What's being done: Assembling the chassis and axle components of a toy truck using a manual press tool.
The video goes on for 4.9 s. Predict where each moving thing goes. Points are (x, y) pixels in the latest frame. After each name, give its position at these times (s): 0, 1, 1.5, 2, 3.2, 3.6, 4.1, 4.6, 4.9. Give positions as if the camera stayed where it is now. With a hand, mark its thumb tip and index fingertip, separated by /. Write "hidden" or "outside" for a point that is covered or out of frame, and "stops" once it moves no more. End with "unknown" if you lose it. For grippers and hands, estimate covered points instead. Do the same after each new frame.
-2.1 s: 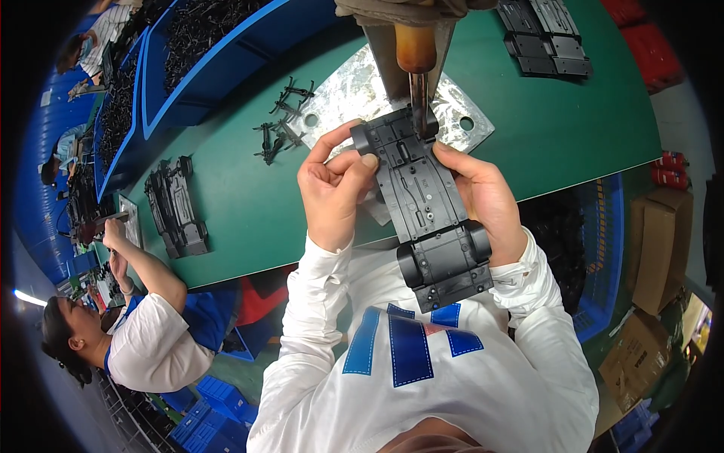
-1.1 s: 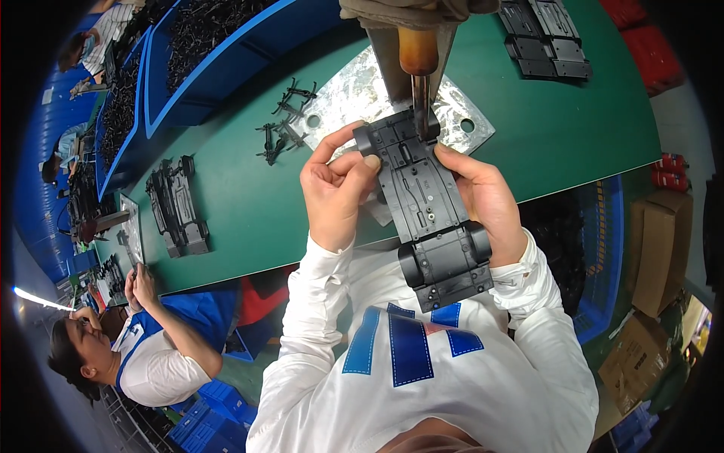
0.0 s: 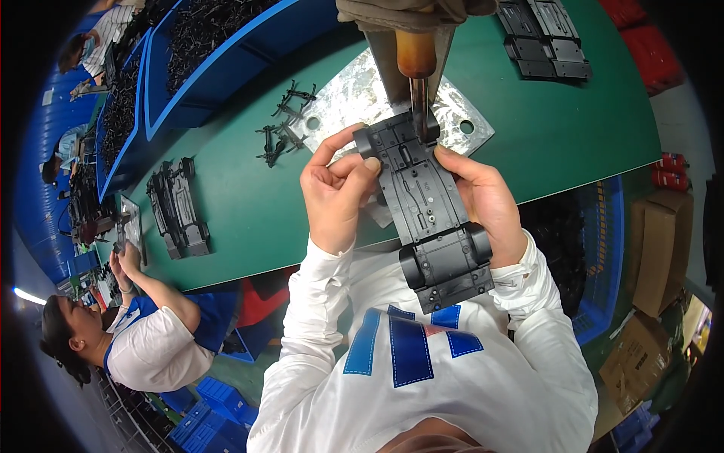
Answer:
black toy truck chassis: (423, 210) (422, 261) (403, 285) (387, 298) (394, 335) (401, 326) (394, 311) (309, 270) (155, 253)
left hand: (374, 162)/(361, 131) (379, 241)/(349, 188) (369, 278)/(326, 225) (365, 307)/(319, 299) (384, 317)/(330, 325) (390, 314)/(342, 325) (380, 299)/(335, 314) (336, 277)/(305, 242) (165, 257)/(163, 254)

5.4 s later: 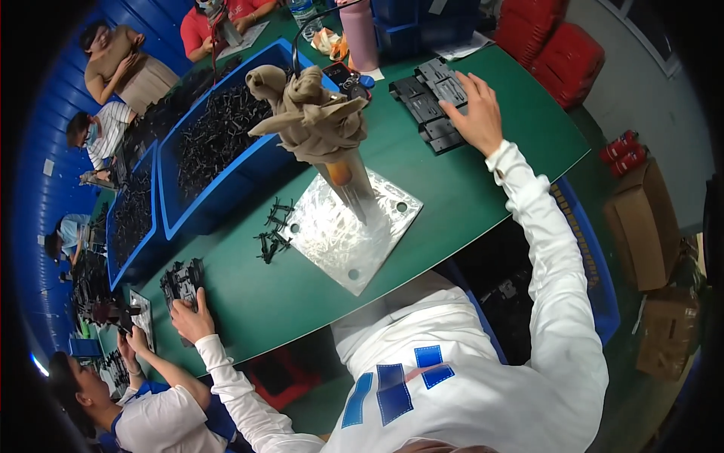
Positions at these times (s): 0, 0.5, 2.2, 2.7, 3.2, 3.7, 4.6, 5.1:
black toy truck chassis: (184, 288) (196, 305) stops
black toy truck chassis: (448, 88) (474, 70) (369, 320) (367, 324) (373, 323) (366, 324) stops
small black axle piece: hidden hidden (314, 294) (292, 290) (336, 302) (348, 313) hidden hidden
left hand: (199, 289)/(187, 306) (270, 267)/(258, 258) (306, 300)/(303, 296) (297, 287)/(288, 288) (334, 315)/(328, 304) (342, 322)/(341, 314) (351, 331)/(355, 321) (358, 328)/(354, 318)
right hand: (446, 102)/(458, 74) (460, 85)/(493, 61) (377, 299)/(369, 273) (371, 306)/(367, 267) (367, 314)/(359, 272) (368, 330)/(348, 285) (361, 313)/(361, 300) (360, 316)/(364, 297)

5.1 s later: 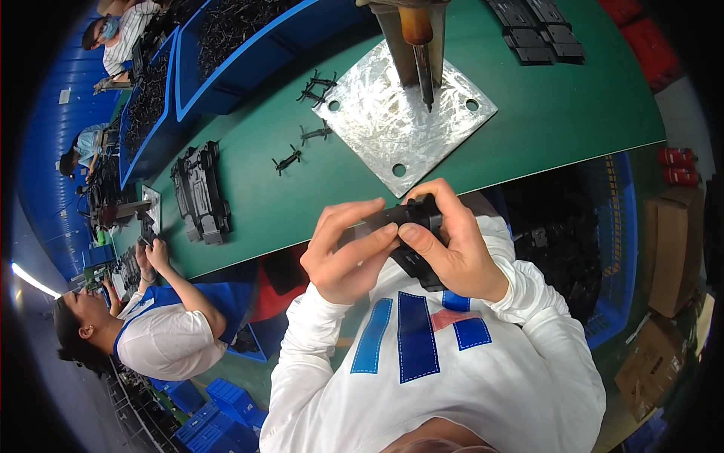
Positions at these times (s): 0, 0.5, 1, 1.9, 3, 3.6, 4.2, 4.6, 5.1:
black toy truck chassis: (412, 238) (410, 244) (410, 253) (413, 257) (412, 261) (410, 266) (413, 258) (418, 254) (422, 254)
left hand: (392, 240)/(393, 227) (386, 250)/(380, 238) (389, 266)/(378, 253) (393, 269)/(389, 262) (392, 276)/(389, 272) (383, 278)/(387, 276) (384, 268)/(395, 265) (395, 264)/(406, 260) (397, 265)/(409, 254)
right hand: (403, 227)/(411, 202) (408, 258)/(403, 209) (408, 270)/(401, 221) (418, 275)/(406, 225) (418, 281)/(403, 233) (410, 289)/(394, 232) (416, 279)/(404, 221) (414, 273)/(413, 227) (412, 273)/(413, 226)

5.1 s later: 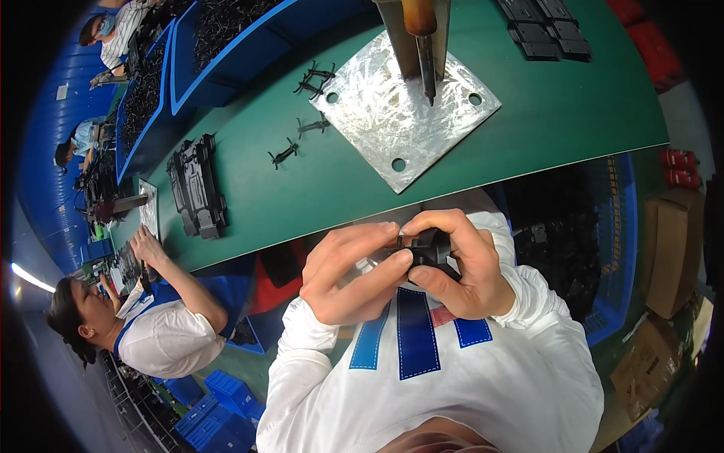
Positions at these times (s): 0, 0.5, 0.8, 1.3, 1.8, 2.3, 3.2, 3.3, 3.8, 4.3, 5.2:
black toy truck chassis: (422, 254) (424, 253) (424, 257) (415, 270) (412, 276) (426, 265) (426, 254) (423, 257) (419, 252) (425, 270) (428, 281)
small black axle piece: hidden hidden hidden hidden hidden (411, 270) (406, 254) (403, 257) (393, 263) (410, 278) (413, 292)
left hand: (396, 263)/(408, 254) (391, 259)/(413, 247) (403, 269)/(401, 245) (401, 282)/(387, 261) (397, 287)/(382, 265) (407, 279)/(369, 247) (397, 262)/(380, 238) (396, 264)/(376, 241) (396, 266)/(363, 244) (406, 291)/(374, 270) (411, 312)/(369, 252)
right hand: (411, 274)/(413, 225) (412, 273)/(418, 221) (411, 277)/(418, 224) (402, 291)/(405, 243) (398, 296)/(401, 251) (431, 272)/(433, 224) (428, 255)/(428, 209) (425, 259)/(427, 212) (418, 266)/(425, 221) (429, 296)/(430, 240) (431, 308)/(433, 252)

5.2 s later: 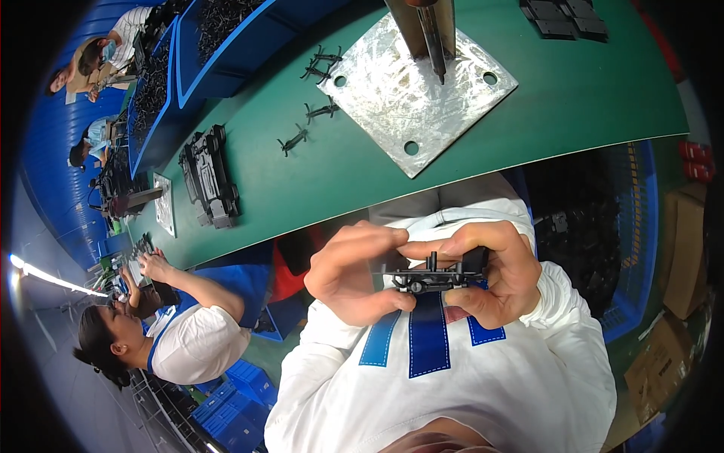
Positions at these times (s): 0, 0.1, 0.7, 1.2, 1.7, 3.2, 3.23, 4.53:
black toy truck chassis: (439, 273) (438, 275) (436, 280) (438, 239) (421, 216) (424, 235) (424, 235) (489, 196)
small black axle piece: (422, 284) (422, 287) (423, 290) (409, 251) hidden hidden hidden (451, 139)
left hand: (421, 305)/(376, 242) (416, 307)/(387, 251) (420, 306)/(390, 262) (414, 267)/(379, 235) (405, 230)/(369, 222) (412, 265)/(387, 236) (412, 265)/(386, 236) (414, 160)/(404, 142)
right hand: (441, 303)/(443, 242) (442, 305)/(442, 245) (447, 307)/(450, 252) (437, 256)/(428, 197) (416, 247)/(402, 217) (437, 268)/(403, 230) (436, 268)/(401, 231) (492, 134)/(452, 133)

